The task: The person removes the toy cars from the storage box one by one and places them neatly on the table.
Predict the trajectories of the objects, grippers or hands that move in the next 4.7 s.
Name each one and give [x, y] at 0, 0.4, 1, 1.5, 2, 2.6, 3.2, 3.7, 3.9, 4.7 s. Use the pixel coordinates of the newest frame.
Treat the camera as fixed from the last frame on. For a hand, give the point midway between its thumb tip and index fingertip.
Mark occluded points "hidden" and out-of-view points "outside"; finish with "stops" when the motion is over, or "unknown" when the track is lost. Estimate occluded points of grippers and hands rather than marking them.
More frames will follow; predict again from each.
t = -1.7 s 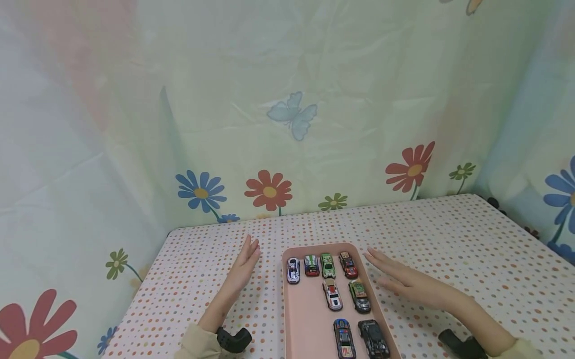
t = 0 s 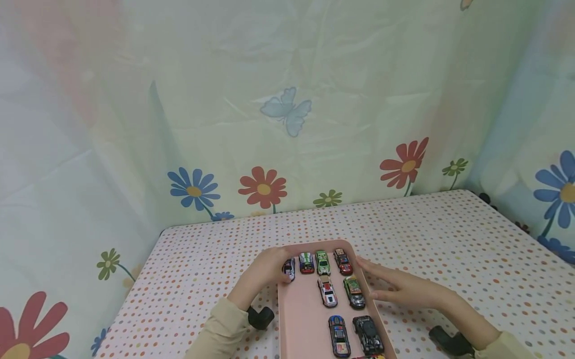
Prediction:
white and blue toy car: [289, 268] [290, 271] [290, 271] [289, 265] [276, 257] [253, 270] [253, 274] stops
left hand: [307, 268] [306, 274] [308, 271] [307, 264] [292, 257] [269, 269] [268, 272] [273, 261] [291, 247] [322, 259]

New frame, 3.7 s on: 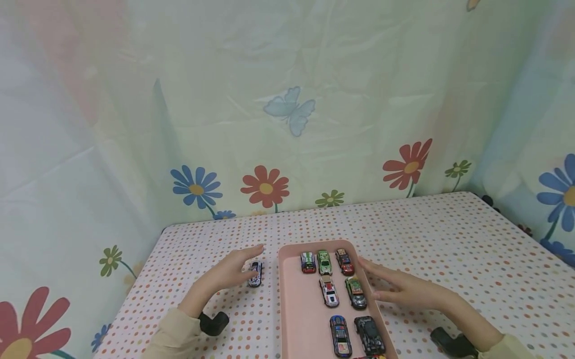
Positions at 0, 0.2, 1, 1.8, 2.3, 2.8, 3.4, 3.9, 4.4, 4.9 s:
green striped toy car with red end: [308, 262] [308, 262] [308, 262] [310, 266] [309, 267] [310, 280] [299, 274] [265, 268] [240, 271] [235, 275]
left hand: [275, 260] [293, 247] [324, 259] [327, 265] [327, 267] [326, 282] [313, 277] [281, 270] [256, 272] [251, 276]

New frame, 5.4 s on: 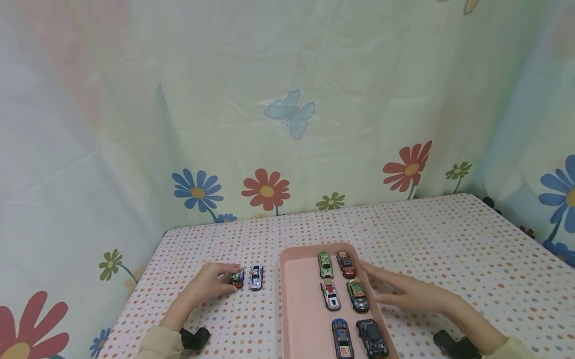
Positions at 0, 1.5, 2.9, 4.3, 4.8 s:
left hand: [253, 278] [332, 245] [342, 266] [339, 274] [330, 267]

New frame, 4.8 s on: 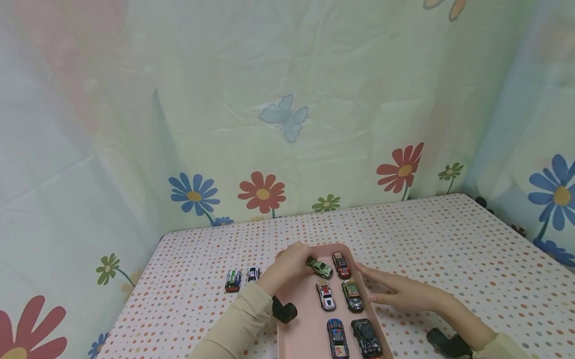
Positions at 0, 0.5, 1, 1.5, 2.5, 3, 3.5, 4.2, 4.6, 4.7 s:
light green toy car: [320, 267] [320, 267] [313, 253] [256, 253] [209, 279] stops
left hand: [326, 267] [326, 268] [320, 254] [263, 255] [215, 281] [215, 281] [223, 267] [343, 244] [359, 265] [359, 265]

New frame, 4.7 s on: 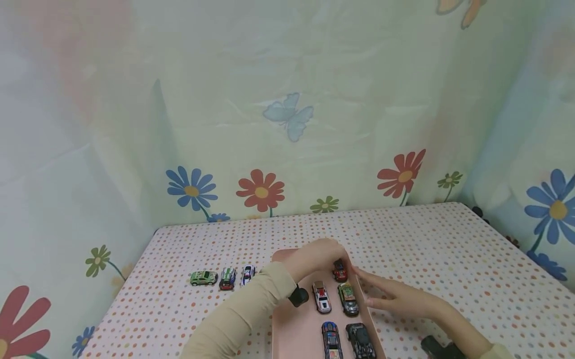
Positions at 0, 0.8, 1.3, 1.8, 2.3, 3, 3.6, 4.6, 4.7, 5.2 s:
red and black toy car: [339, 268] [338, 271] [340, 269] [326, 254] [272, 250] [192, 289] [187, 300] [195, 303] stops
left hand: [355, 269] [350, 269] [349, 267] [331, 255] [283, 252] [205, 294] [196, 306] [201, 302] [201, 302] [197, 298]

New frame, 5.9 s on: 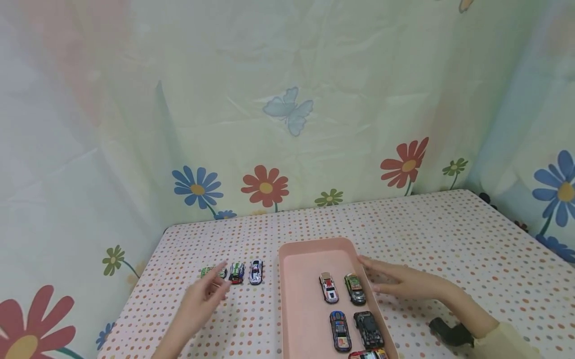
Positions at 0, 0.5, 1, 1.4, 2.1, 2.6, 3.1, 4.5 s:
white and red toy car: [329, 287] [329, 287] [329, 287] [328, 289] [328, 286] [331, 284] [332, 281] [373, 254]
left hand: [240, 273] [294, 314] [296, 319] stops
right hand: [376, 270] [355, 241] [332, 271] [334, 284] [337, 284] [339, 279] [341, 268] [395, 249]

